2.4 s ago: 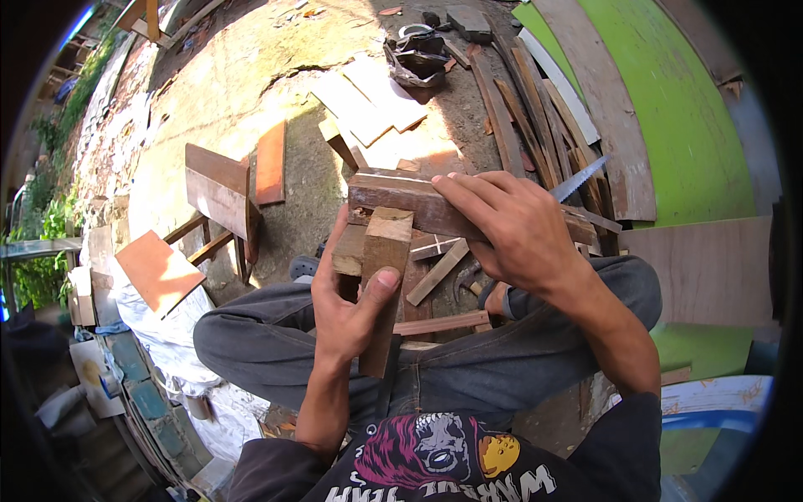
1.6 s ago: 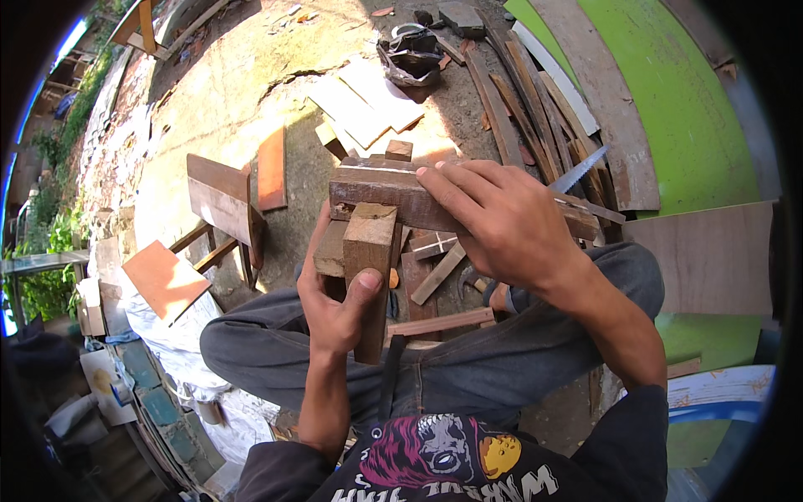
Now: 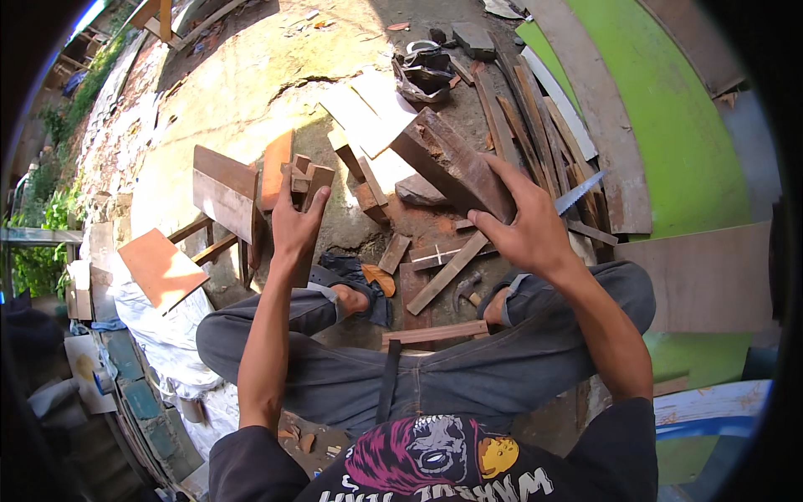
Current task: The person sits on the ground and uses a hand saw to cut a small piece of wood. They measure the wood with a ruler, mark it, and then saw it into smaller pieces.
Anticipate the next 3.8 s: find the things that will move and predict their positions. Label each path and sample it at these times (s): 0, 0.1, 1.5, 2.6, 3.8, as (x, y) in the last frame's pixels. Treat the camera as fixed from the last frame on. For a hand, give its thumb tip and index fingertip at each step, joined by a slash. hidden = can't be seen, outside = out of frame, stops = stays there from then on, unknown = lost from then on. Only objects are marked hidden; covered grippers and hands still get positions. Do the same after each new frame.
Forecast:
thick dark wooden block: (462, 171) (465, 167) (478, 192) (518, 225) (558, 211)
wooden leg frame with crossbars: (305, 201) (309, 201) (322, 179) (412, 174) (423, 202)
left hand: (328, 190)/(290, 164) (331, 189)/(296, 167) (334, 193)/(303, 160) (453, 225)/(371, 188) (331, 149)/(381, 152)
right hand: (484, 214)/(487, 157) (481, 211)/(486, 154) (490, 199)/(473, 156) (529, 259)/(473, 217) (580, 221)/(506, 178)

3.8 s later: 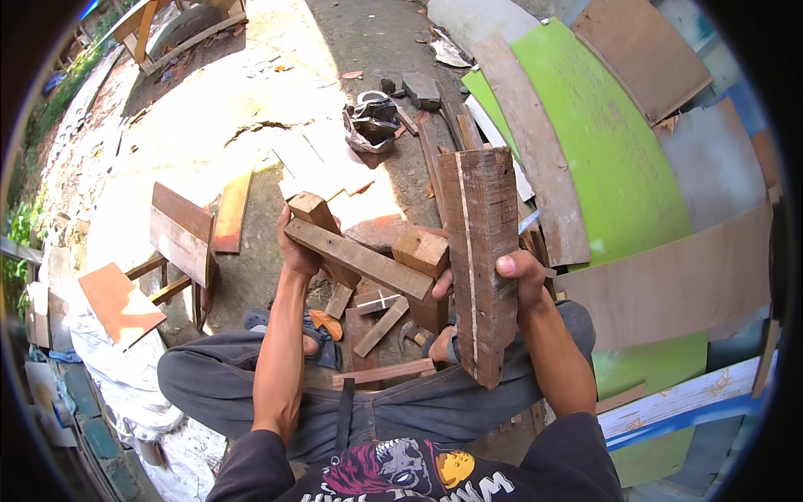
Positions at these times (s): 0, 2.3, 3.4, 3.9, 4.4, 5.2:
thick dark wooden block: (482, 257) (327, 327) (307, 323) (302, 322) (343, 327) (439, 279)
wooden leg frame with crossbars: (364, 255) hidden hidden hidden hidden (239, 251)
right hand: (500, 265)/(435, 232) (328, 290)/(313, 278) (307, 288)/(300, 283) (307, 288)/(297, 284) (339, 297)/(327, 304) (461, 231)/(441, 234)

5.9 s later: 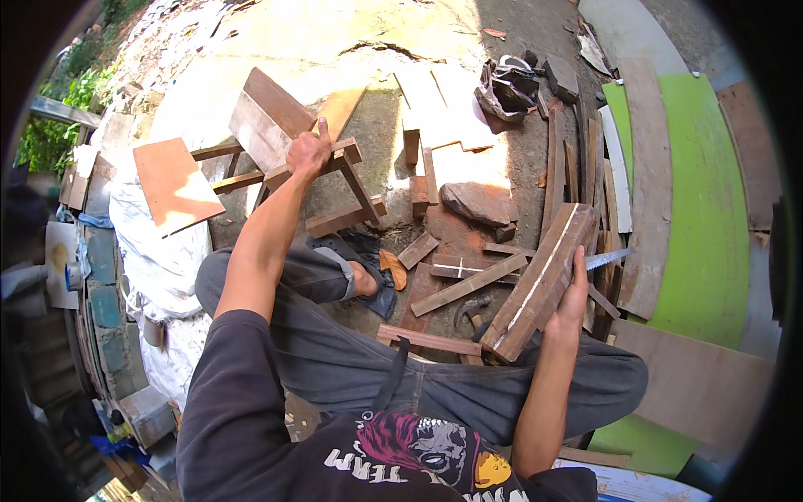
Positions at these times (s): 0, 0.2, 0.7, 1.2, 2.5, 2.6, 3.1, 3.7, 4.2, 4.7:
thick dark wooden block: (540, 281) (541, 281) (540, 281) (535, 281) (514, 275) (504, 267) (466, 244) (453, 235) (425, 261) (429, 253)
wooden leg frame with crossbars: (336, 186) (345, 173) (346, 168) (329, 172) (357, 179) (349, 171) stops
long pale wooden strip: (468, 285) (468, 285) (468, 285) (468, 285) (468, 285) (468, 285) (468, 285) (468, 285) (491, 286) (483, 308)
left hand: (325, 119)/(318, 143) (303, 115)/(303, 141) (273, 193)/(297, 202) (335, 228)/(323, 229) (370, 175)/(349, 170) (411, 185)/(397, 180) (491, 235)/(477, 207) (474, 213)/(467, 210) (438, 234)/(430, 233) (447, 229)/(434, 225)
right hand: (581, 248)/(561, 242) (583, 247)/(561, 239) (582, 247)/(560, 241) (575, 248)/(555, 242) (551, 251)/(535, 245) (537, 244)/(526, 239) (473, 236)/(492, 232) (503, 289)/(501, 296) (476, 271)/(493, 286) (482, 297)/(482, 308)

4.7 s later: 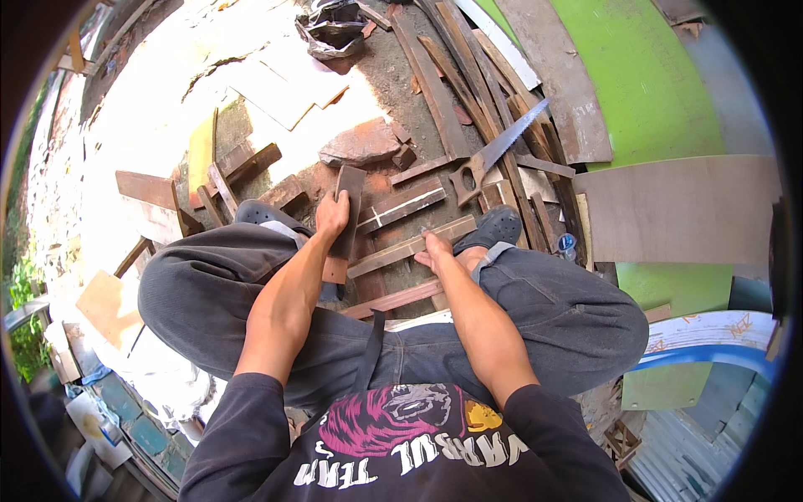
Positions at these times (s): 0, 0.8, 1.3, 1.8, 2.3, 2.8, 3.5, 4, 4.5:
thick dark wooden block: (343, 222) (332, 221) (336, 203) (325, 195) (334, 207) (371, 203) (367, 202) (355, 135) (354, 131)
hand saw: (496, 149) (496, 149) (496, 149) (496, 149) (496, 149) (496, 149) (491, 137) (481, 136) (501, 152)
long pale wooden strip: (412, 246) (487, 141) (466, 116) (471, 127) stops
left hand: (342, 191)/(333, 194) (330, 197)/(322, 199) (338, 190)/(331, 188) (322, 185)/(322, 188) (335, 199)/(330, 195) (381, 214)/(371, 199) (388, 227)/(370, 196) (377, 156)/(364, 127) (371, 156)/(364, 126)
right hand: (421, 230)/(431, 238) (493, 130)/(528, 114) (454, 142)/(464, 122) (381, 168)/(387, 124) (385, 172)/(384, 138) (437, 227)/(443, 216) (458, 208)/(456, 183) (466, 212)/(470, 169) (521, 204)/(534, 176)

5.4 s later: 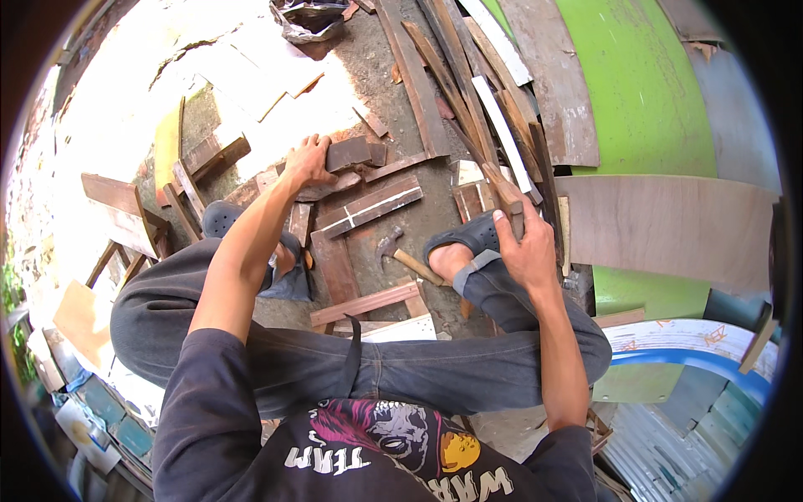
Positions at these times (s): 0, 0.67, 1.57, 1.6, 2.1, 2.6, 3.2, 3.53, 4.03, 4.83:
thick dark wooden block: (316, 163) (334, 154) (334, 154) (334, 154) (334, 154) (325, 162) (316, 170) (325, 171) (325, 172) (334, 164)
hand saw: (497, 182) (529, 170) (537, 181) (536, 178) (526, 160) (543, 175) (494, 186) (475, 179) (403, 198) (386, 196)
short thin brown stick: (397, 167) (409, 163) (474, 61) stops
small square wood offcut: (375, 154) (375, 154) (372, 134) (371, 133) (370, 125) (494, 115) (483, 111) stops
small oblong wood offcut: (371, 119) (371, 119) (371, 119) (371, 119) (369, 112) (434, 103) (511, 101) stops
left hand: (333, 182)/(327, 141) (396, 170)/(388, 163) (383, 184)/(391, 136) (381, 181)/(391, 138) (389, 146)/(385, 127) (480, 126)/(479, 93) (344, 178)/(330, 142) (357, 173)/(347, 140) stops
right hand: (498, 216)/(509, 186) (523, 210)/(538, 180) (535, 217)/(545, 196) (533, 216)/(543, 194) (524, 202)/(536, 181) (542, 204)/(551, 187) (524, 229)/(526, 215) (509, 228)/(501, 221) (418, 246)/(427, 232) (408, 240)/(403, 252)

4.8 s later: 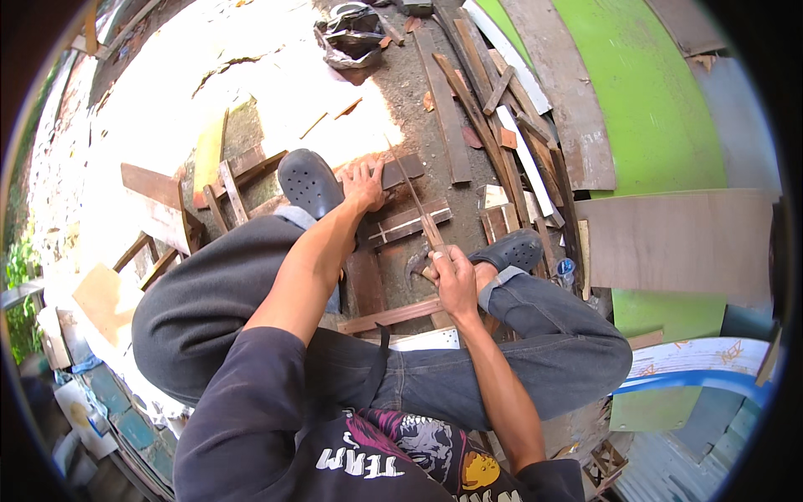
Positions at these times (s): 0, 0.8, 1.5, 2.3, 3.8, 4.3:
thick dark wooden block: (370, 179) (376, 166) (389, 157) (362, 164) (365, 164) (368, 160)
hand saw: (419, 207) (413, 214) (415, 214) (416, 201) (400, 178) (408, 195)
left hand: (383, 195)/(377, 159) (382, 169)/(371, 164) (380, 168)/(370, 167) (386, 166)/(376, 163) (381, 166)/(374, 168) (380, 164)/(373, 166)
right hand: (436, 252)/(431, 264) (437, 259)/(437, 267) (444, 266)/(443, 280) (447, 242)/(446, 264) (429, 223)/(432, 243) (430, 234)/(433, 254)

